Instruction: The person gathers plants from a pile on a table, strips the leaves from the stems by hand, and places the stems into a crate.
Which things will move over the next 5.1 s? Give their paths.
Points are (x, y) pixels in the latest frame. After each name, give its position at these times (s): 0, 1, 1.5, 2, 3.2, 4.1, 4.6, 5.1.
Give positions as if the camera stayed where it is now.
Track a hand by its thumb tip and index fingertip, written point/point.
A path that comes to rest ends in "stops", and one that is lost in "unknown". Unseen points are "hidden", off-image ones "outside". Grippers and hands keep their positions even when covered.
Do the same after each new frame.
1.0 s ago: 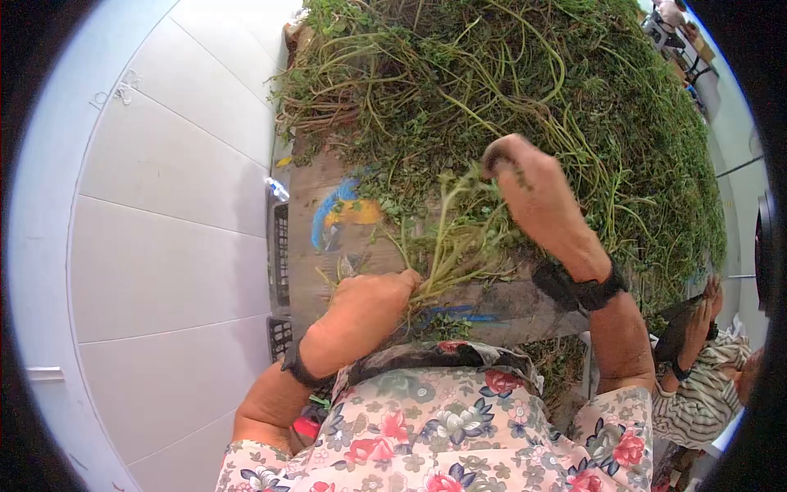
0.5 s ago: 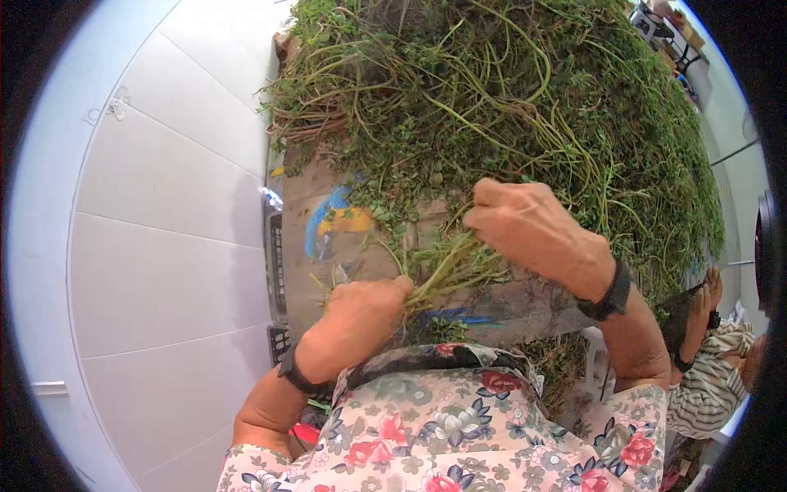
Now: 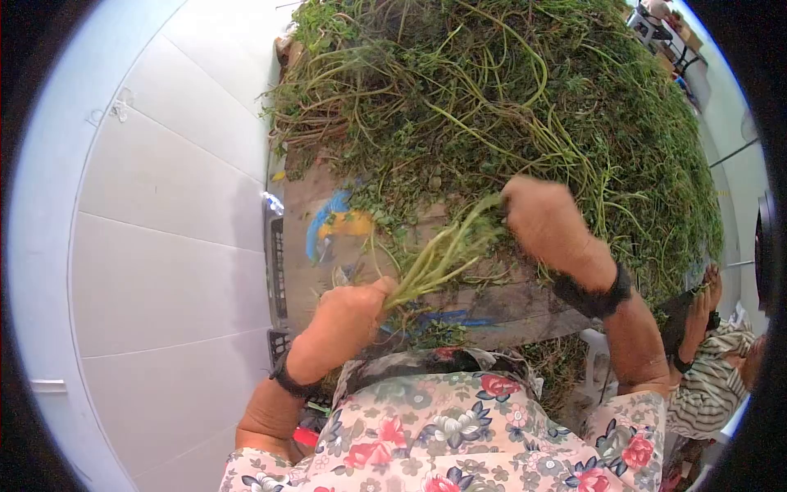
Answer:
bunch of green plant stems: (428, 266) (399, 230) (396, 222) (378, 210) (376, 245) (375, 254) (398, 261) (402, 277)
left hand: (383, 305)/(387, 293) (401, 260)/(406, 262) (408, 249)/(410, 267) (364, 250)/(389, 261) (367, 273)/(382, 287) (358, 298)/(366, 308) (377, 295)/(381, 309) (391, 315)/(388, 325)
right hand: (520, 207)/(517, 200) (441, 266)/(438, 255) (520, 179)/(514, 181) (464, 226)/(461, 198) (528, 226)/(527, 205) (498, 225)/(493, 208) (511, 232)/(505, 204) (500, 221)/(489, 202)

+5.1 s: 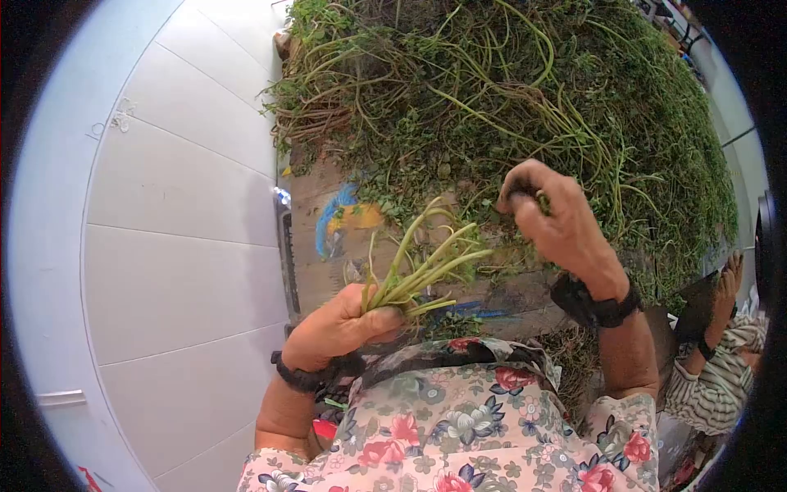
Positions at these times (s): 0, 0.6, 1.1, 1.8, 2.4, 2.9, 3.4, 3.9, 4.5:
bunch of green plant stems: (411, 273) (416, 279) (404, 262) (425, 294) (500, 308) (448, 253) (448, 240) (467, 250) (468, 287)
left hand: (400, 314)/(398, 324) (405, 319)/(399, 328) (386, 303)/(396, 305) (385, 324)/(383, 335) (461, 345)/(455, 354) (422, 297)/(427, 311) (420, 282)/(426, 293) (437, 287)/(436, 299) (440, 319)/(442, 328)
right hand: (513, 209)/(501, 190) (499, 232)/(489, 227) (526, 238)/(522, 215) (540, 323)/(535, 302) (596, 290)/(589, 278) (642, 282)/(639, 277) (618, 249)/(599, 245) (580, 269)/(568, 263) (501, 290)/(512, 248)

